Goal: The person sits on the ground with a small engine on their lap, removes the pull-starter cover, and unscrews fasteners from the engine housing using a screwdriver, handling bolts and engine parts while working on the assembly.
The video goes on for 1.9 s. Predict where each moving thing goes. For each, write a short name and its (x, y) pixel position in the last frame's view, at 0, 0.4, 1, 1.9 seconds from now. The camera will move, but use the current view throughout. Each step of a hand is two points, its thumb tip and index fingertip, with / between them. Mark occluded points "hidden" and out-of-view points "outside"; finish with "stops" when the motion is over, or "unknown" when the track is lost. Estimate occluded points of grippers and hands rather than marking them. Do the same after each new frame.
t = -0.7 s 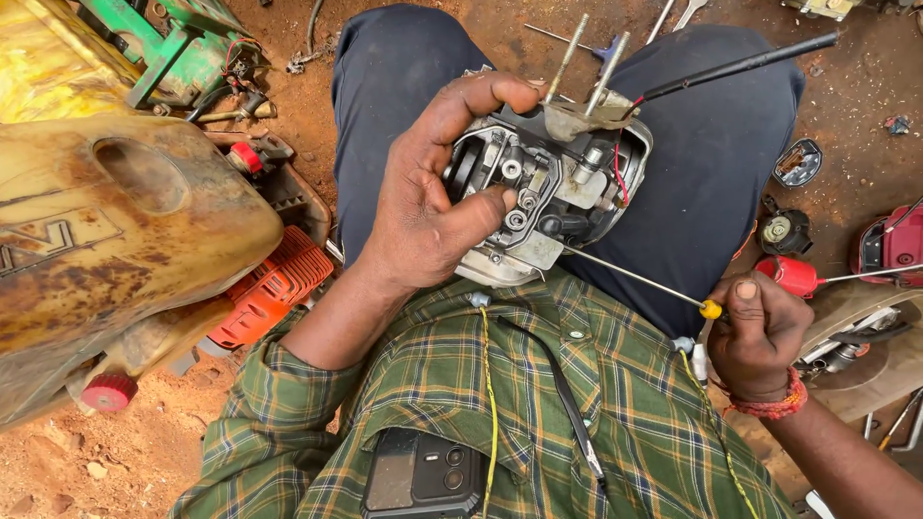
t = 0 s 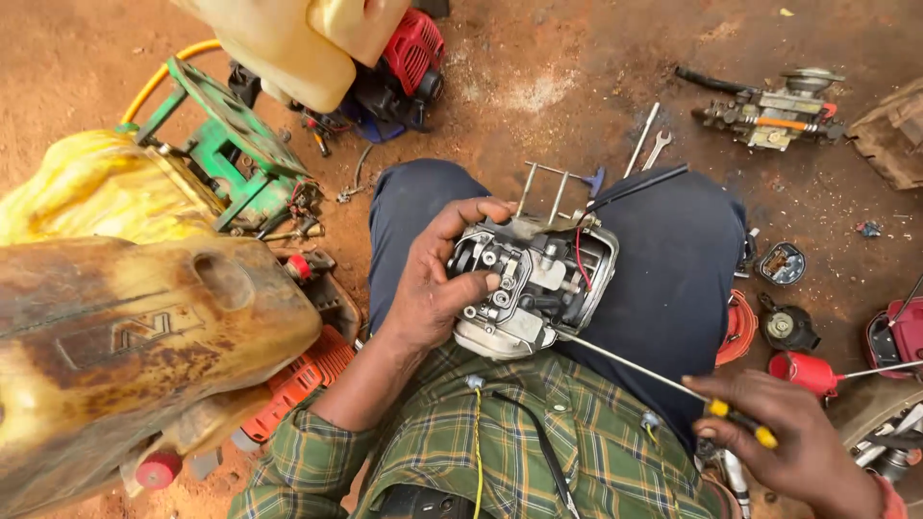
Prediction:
small metal engine: (531, 281) (531, 288) (522, 299) (519, 283)
long yellow-handled screwdriver: (678, 388) (752, 330) (705, 324) (698, 302)
left hand: (493, 286)/(502, 217) (463, 282)/(490, 218) (515, 236)/(507, 253) (515, 231)/(517, 250)
right hand: (713, 416)/(704, 379) (786, 380)/(782, 330) (737, 363)/(728, 316) (758, 318)/(721, 303)

